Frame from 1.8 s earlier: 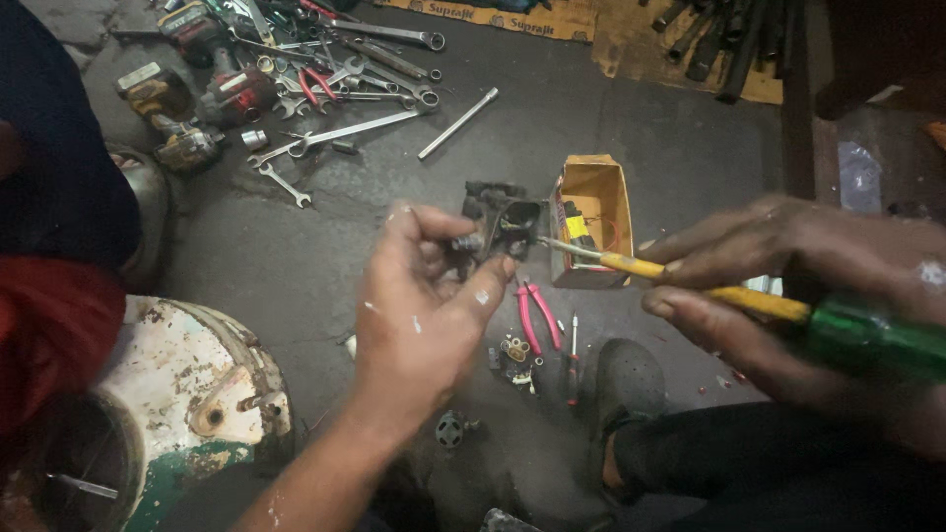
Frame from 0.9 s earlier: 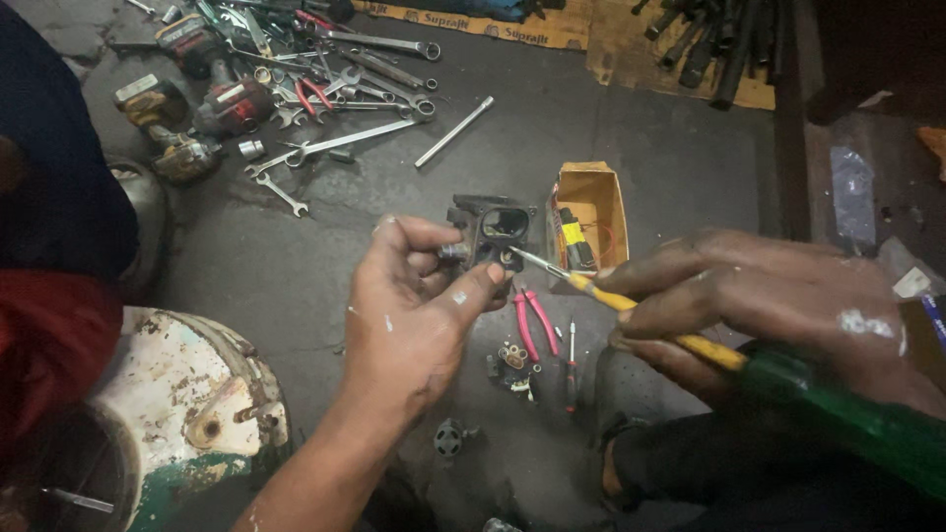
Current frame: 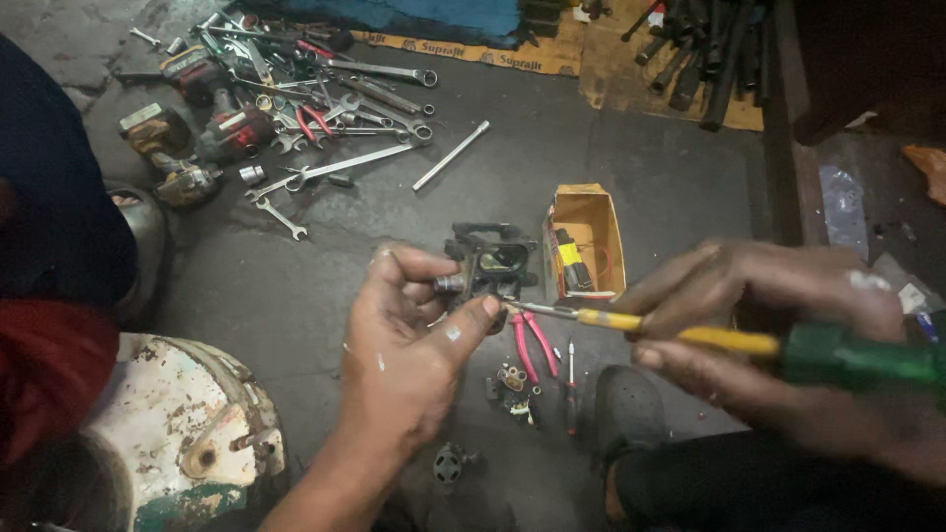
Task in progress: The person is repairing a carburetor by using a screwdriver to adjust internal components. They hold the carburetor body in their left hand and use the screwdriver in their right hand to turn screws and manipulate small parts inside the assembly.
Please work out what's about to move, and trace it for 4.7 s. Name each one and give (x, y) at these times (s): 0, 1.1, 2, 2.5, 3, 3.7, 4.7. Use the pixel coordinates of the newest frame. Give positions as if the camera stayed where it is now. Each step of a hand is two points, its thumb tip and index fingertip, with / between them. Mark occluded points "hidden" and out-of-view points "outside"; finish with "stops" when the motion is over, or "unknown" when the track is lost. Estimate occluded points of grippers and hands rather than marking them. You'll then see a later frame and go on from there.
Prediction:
green-handled screwdriver with yellow shaft: (739, 341) (730, 369) (731, 368) (735, 370) (731, 373) (734, 369) (739, 363)
right hand: (649, 348)/(658, 346) (637, 382)/(646, 363) (633, 380)/(642, 361) (648, 382)/(653, 363) (640, 387)/(644, 363) (637, 374)/(644, 358) (641, 373)/(648, 362)

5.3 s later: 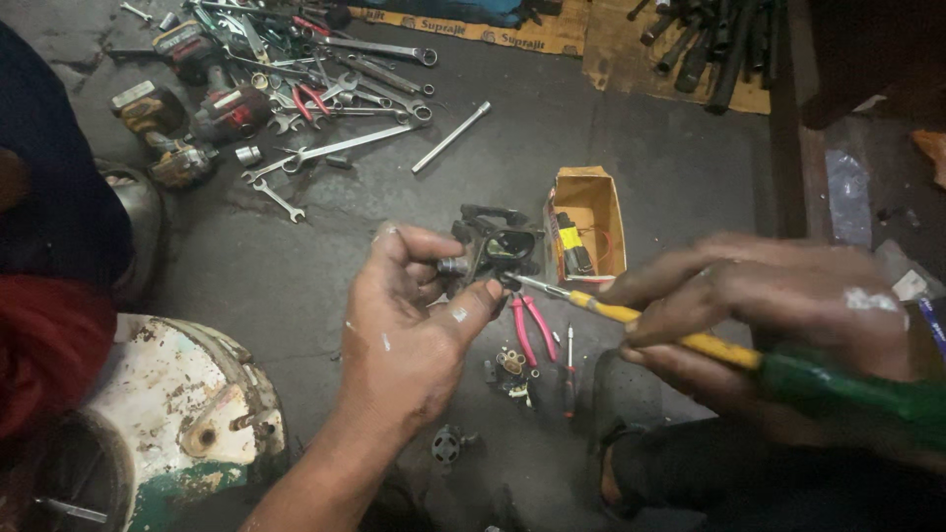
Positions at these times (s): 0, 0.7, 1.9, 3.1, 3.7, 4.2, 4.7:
dark grey carburetor body: (492, 250) (495, 252) (480, 262) (430, 289) (435, 295) (454, 307) (456, 299)
green-handled screwdriver with yellow shaft: (732, 353) (704, 359) (762, 346) (756, 335) (746, 376) (725, 400) (784, 346)
left hand: (493, 285)/(457, 248) (493, 291)/(458, 254) (457, 274)/(442, 248) (375, 227)/(479, 247) (364, 218)/(493, 238) (423, 254)/(518, 256) (402, 233)/(490, 235)
right hand: (636, 368)/(642, 349) (611, 366)/(615, 342) (667, 350)/(680, 342) (665, 312)/(679, 298) (656, 358)/(664, 331) (667, 433)/(635, 379) (697, 354)/(698, 326)

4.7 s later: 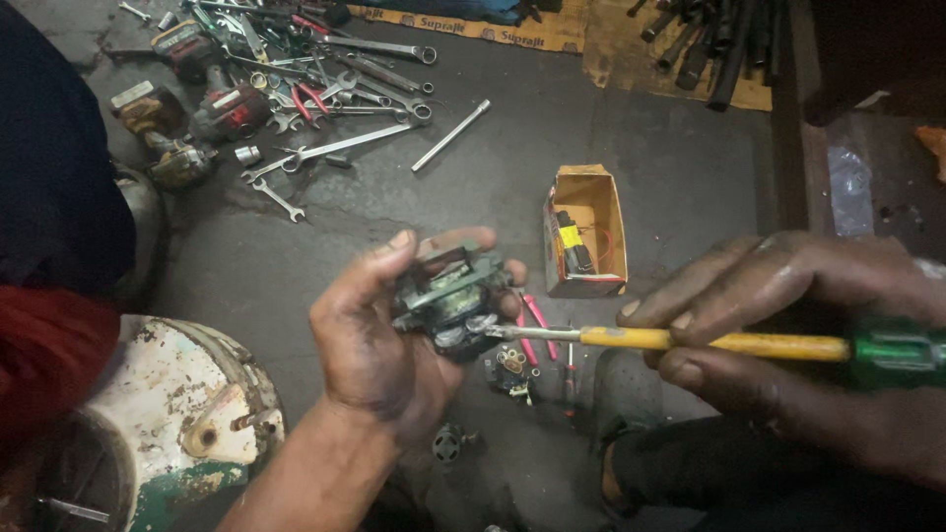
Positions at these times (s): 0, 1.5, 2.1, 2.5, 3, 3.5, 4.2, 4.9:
dark grey carburetor body: (454, 300) (448, 258) (457, 263) (452, 282) (452, 280) (442, 271) (444, 277) (461, 281)
green-handled screwdriver with yellow shaft: (783, 347) (612, 264) (617, 244) (753, 243) (725, 284) (771, 273) (760, 310) (698, 304)
left hand: (399, 234)/(488, 235) (324, 226)/(463, 220) (324, 228)/(471, 225) (359, 227)/(462, 229) (382, 237)/(463, 234) (409, 262)/(452, 252) (410, 267)/(442, 258) (444, 285)/(460, 243)
right hand: (696, 355)/(696, 327) (594, 277)/(579, 289) (593, 270)/(575, 268) (682, 265)/(679, 244) (636, 293)/(652, 277) (690, 271)/(712, 254) (671, 315)/(691, 292) (609, 298)/(620, 287)

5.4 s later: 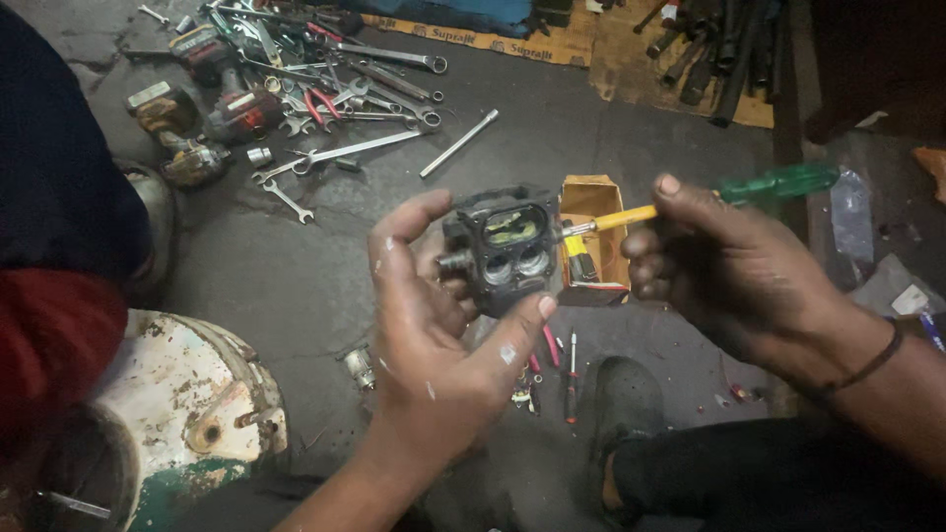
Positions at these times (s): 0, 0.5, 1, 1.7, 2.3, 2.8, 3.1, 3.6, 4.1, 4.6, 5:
dark grey carburetor body: (506, 251) (470, 228) (494, 276) (504, 281) (497, 279) (489, 269) (480, 272) (483, 268) stops
green-handled screwdriver with yellow shaft: (683, 204) (733, 181) (795, 233) (750, 260) (792, 220) (794, 234) (769, 256) (737, 294) (750, 289) (733, 293) (769, 286)
left hand: (544, 299)/(447, 189) (494, 266)/(442, 210) (509, 308)/(495, 248) (494, 315)/(500, 252) (498, 313)/(485, 253) (476, 281)/(469, 265) (450, 253)/(468, 257) (459, 241)/(477, 249) (463, 259)/(466, 268) (461, 262)/(456, 271) (455, 272)/(461, 264)
right hand: (666, 187)/(671, 223) (705, 159)/(714, 203) (723, 223)/(729, 215) (670, 277)/(679, 257) (732, 218)/(724, 216) (729, 228)/(723, 220) (698, 262)/(695, 251) (656, 303)/(663, 290) (673, 293)/(684, 275) (655, 294)/(657, 285) (706, 285)/(720, 267)

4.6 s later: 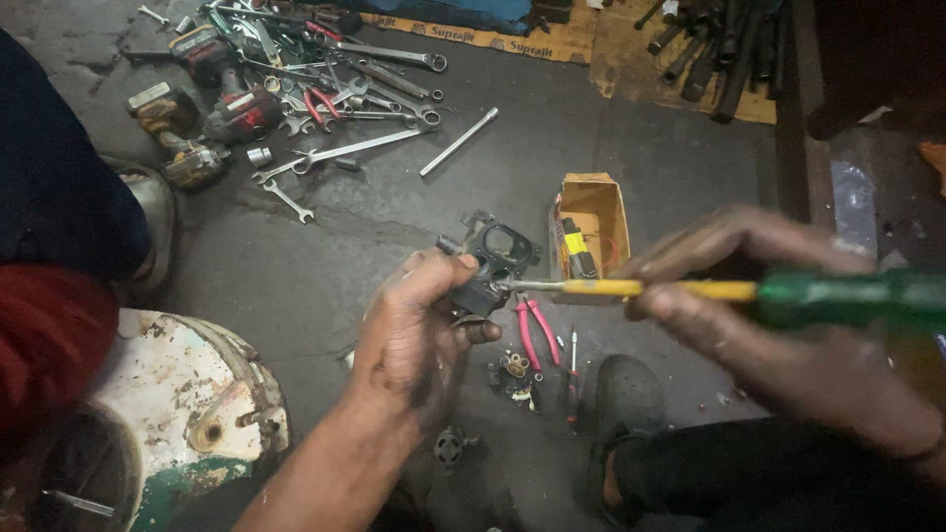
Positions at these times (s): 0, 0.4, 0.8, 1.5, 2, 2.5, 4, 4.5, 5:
dark grey carburetor body: (488, 266) (484, 265) (485, 268) (484, 266) (487, 261) (481, 250) (494, 255) (428, 221) (425, 222)
green-handled screwdriver with yellow shaft: (732, 291) (768, 284) (772, 282) (769, 289) (764, 262) (696, 277) (627, 343) (670, 270) (688, 217)
left hand: (459, 262)/(454, 271) (453, 272)/(459, 263) (453, 265)/(457, 267) (445, 263)/(481, 254) (446, 264)/(481, 248) (444, 258)/(452, 262) (472, 247)/(481, 262) (399, 233)/(420, 243) (394, 229)/(420, 236)
right hand: (653, 292)/(655, 284) (704, 284)/(718, 265) (699, 280)/(710, 264) (687, 290)/(699, 270) (692, 254)/(703, 239) (628, 289)/(651, 291) (602, 378)/(609, 364) (679, 269)/(666, 275) (842, 136)/(759, 169)

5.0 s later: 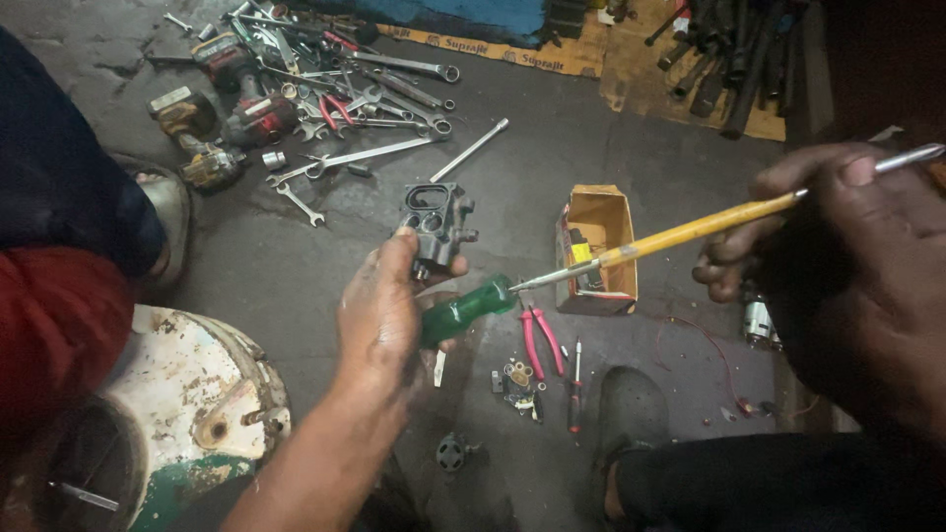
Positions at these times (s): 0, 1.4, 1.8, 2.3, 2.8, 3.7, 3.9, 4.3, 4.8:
dark grey carburetor body: (435, 228) (512, 251) (462, 243) (436, 251) (415, 240) (381, 230) (380, 228) (367, 212) (367, 207)
green-handled screwdriver with yellow shaft: (695, 229) (626, 293) (621, 284) (593, 331) (576, 341) (538, 333) (541, 334) stops
left hand: (403, 234)/(429, 242) (479, 261)/(498, 266) (440, 256)/(464, 257) (419, 224)/(453, 252) (396, 214)/(414, 242) (368, 209)/(417, 225) (374, 209)/(418, 221) (377, 191)/(419, 211) (384, 185)/(414, 208)
right hand: (848, 154)/(766, 184) (594, 327)/(563, 308) (640, 249)/(600, 302) (602, 328)/(586, 375) (579, 420)/(552, 373) (543, 381)/(531, 332) (544, 382)/(523, 351) (563, 369)/(530, 360) (570, 351)/(536, 370)

